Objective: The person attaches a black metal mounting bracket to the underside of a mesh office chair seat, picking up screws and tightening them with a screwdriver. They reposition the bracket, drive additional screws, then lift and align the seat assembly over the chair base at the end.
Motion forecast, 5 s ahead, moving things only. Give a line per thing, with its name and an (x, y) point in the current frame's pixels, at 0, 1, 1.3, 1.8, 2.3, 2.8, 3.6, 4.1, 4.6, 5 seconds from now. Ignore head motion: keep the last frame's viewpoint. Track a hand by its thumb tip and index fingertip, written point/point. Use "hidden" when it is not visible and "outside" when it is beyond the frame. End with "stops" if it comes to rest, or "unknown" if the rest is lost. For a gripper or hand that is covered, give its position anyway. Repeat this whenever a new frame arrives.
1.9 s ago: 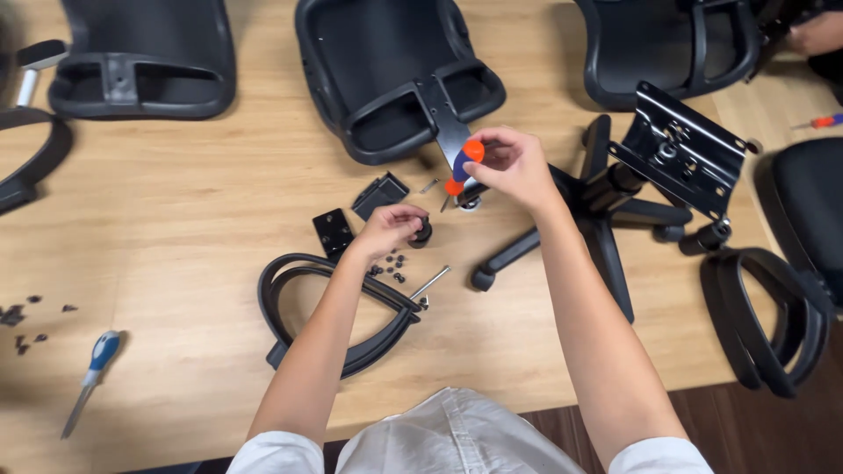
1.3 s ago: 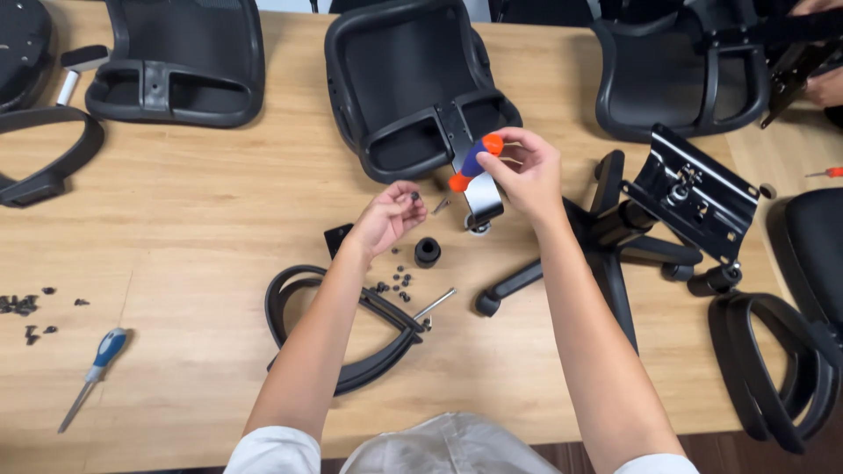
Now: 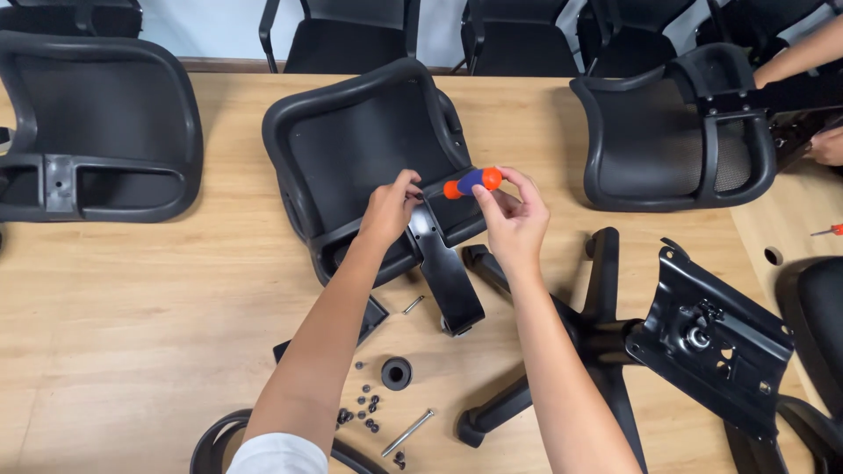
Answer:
orange and blue screwdriver: (469, 183) (449, 183) (451, 182) (444, 176) (443, 179) (452, 174) (461, 180) stops
left hand: (415, 198)/(416, 178) (425, 202)/(427, 189) (419, 202)/(426, 187) (417, 203)/(426, 189) (434, 193)/(436, 180) (446, 191)/(454, 169) (462, 194)/(462, 164) (467, 199)/(462, 155) (456, 196)/(470, 148) (468, 206)/(465, 167)
right hand: (478, 189)/(495, 169) (453, 191)/(468, 166) (444, 181)/(474, 161) (444, 185)/(453, 155) (444, 184)/(441, 154) (449, 188)/(447, 156) (449, 189)/(461, 159) (465, 193)/(452, 172) (460, 189)/(459, 162) (455, 190)/(464, 168)

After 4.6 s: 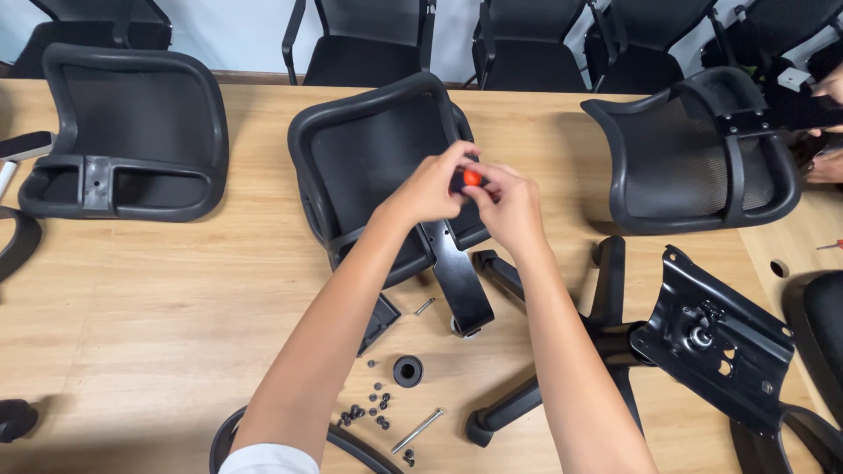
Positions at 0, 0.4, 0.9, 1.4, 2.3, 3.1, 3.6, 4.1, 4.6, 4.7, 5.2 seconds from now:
left hand: (464, 197)/(478, 151) (476, 207)/(473, 169) (465, 196)/(453, 165) (462, 203)/(473, 176) (464, 210)/(471, 182) (460, 202)/(463, 177) (469, 211)/(467, 174) (468, 212)/(466, 184) stops
right hand: (468, 190)/(468, 164) (463, 192)/(472, 170) (464, 192)/(464, 167) (466, 194)/(464, 171) (461, 202)/(472, 178) (467, 196)/(472, 169) (464, 195)/(478, 172) (463, 196)/(478, 176) (461, 198)/(479, 172) (465, 201)/(469, 168) (468, 207)/(466, 176)

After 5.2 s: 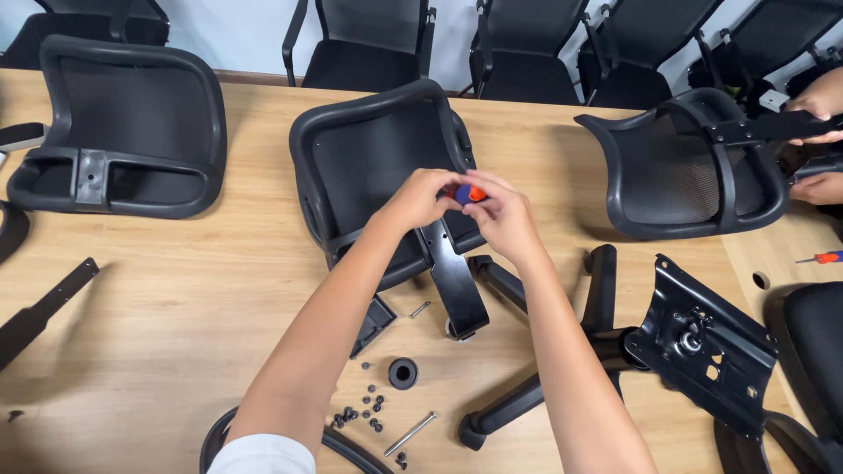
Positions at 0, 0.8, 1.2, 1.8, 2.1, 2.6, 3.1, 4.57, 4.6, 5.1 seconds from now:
orange and blue screwdriver: (465, 194) (463, 193) (461, 206) (460, 201) (470, 229) (452, 331) (472, 391) (527, 374) (526, 369) (512, 287)
small black screw: hidden hidden hidden hidden hidden hidden hidden (448, 401) (444, 390) (425, 273)
left hand: (459, 207)/(467, 184) (454, 208)/(460, 189) (421, 235)/(409, 208) (413, 235)/(409, 205) (395, 275)/(397, 262) (397, 379)/(396, 368) (406, 435)/(411, 425) (450, 416)/(444, 392) (446, 405)/(439, 382) (428, 279)/(425, 266)
right hand: (467, 209)/(465, 178) (466, 202)/(472, 178) (464, 220)/(463, 201) (461, 208)/(463, 196) (466, 232)/(472, 220) (449, 341)/(456, 322) (471, 404)/(477, 377) (524, 387)/(531, 359) (522, 382)/(531, 354) (507, 293)/(520, 276)

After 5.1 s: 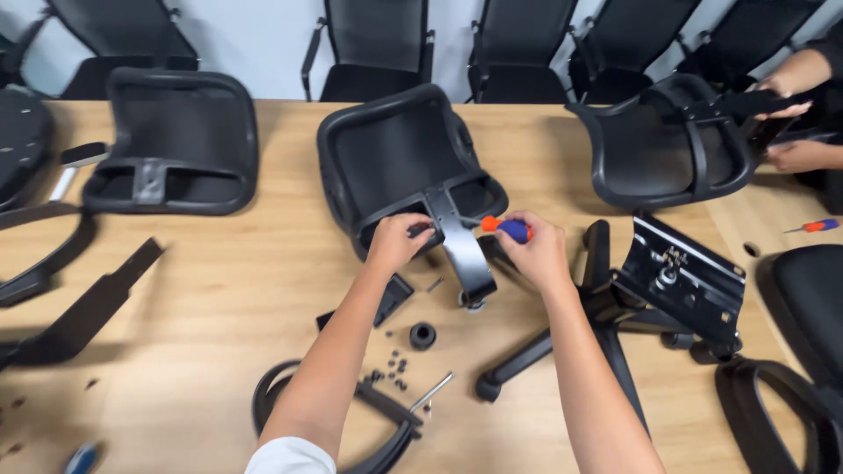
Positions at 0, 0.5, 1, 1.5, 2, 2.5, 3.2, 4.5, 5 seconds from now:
orange and blue screwdriver: (503, 228) (484, 202) (472, 202) (467, 202) (455, 205) (458, 212) (463, 210) (463, 206) (467, 212)
left hand: (433, 230)/(430, 219) (437, 224)/(436, 215) (439, 221)/(441, 212) (443, 222)/(444, 213) (445, 221)/(444, 215) (448, 227)/(443, 211) (446, 227)/(444, 209) (448, 234)/(430, 192) (448, 234)/(431, 194)
right hand: (498, 232)/(509, 218) (483, 207)/(488, 193) (472, 206)/(475, 193) (467, 208)/(469, 195) (461, 211)/(458, 199) (468, 211)/(461, 203) (464, 214)/(469, 206) (477, 216)/(465, 192) (478, 222)/(473, 199)

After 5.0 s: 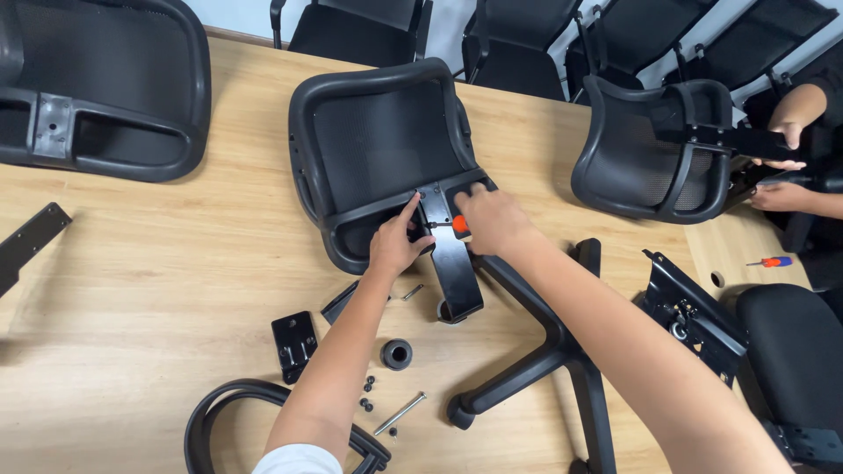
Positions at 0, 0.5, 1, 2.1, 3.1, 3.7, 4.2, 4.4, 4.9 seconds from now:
right hand: (474, 237)/(470, 209) (477, 231)/(459, 218) (477, 230)/(457, 216) (466, 229)/(473, 222) (464, 224)/(456, 215) (459, 221)/(470, 217) (464, 225)/(471, 218) (469, 230)/(458, 216) (474, 232)/(474, 224)

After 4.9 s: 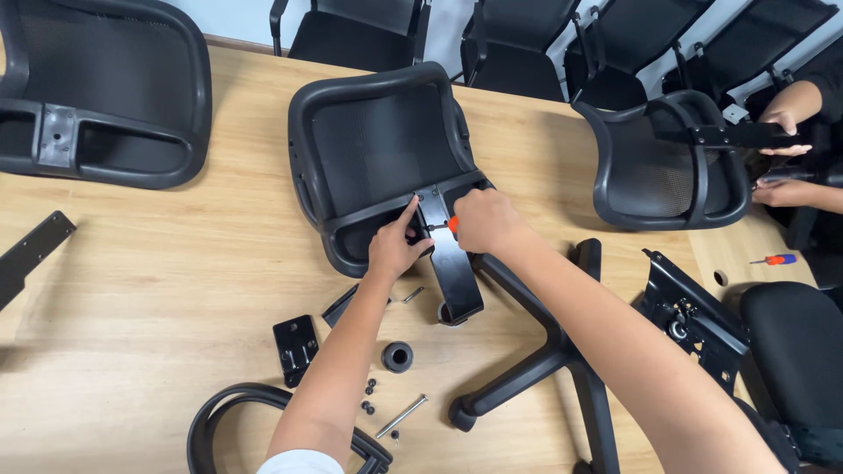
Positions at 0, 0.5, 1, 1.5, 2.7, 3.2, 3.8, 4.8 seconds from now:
orange and blue screwdriver: (456, 224) (454, 225) (456, 226) (458, 212) (473, 207) (477, 211) (474, 215) (489, 313)
left hand: (434, 246)/(417, 197) (433, 246)/(416, 196) (433, 247)/(416, 196) (457, 226)/(450, 206) (467, 224)/(478, 191) (463, 227)/(480, 204) (471, 231)/(477, 206) (398, 377)/(398, 365)
right hand: (470, 233)/(471, 225) (464, 221)/(469, 221) (471, 238)/(458, 211) (450, 209)/(460, 201) (480, 218)/(476, 194) (480, 224)/(480, 194) (470, 227)/(476, 207) (509, 312)/(508, 303)

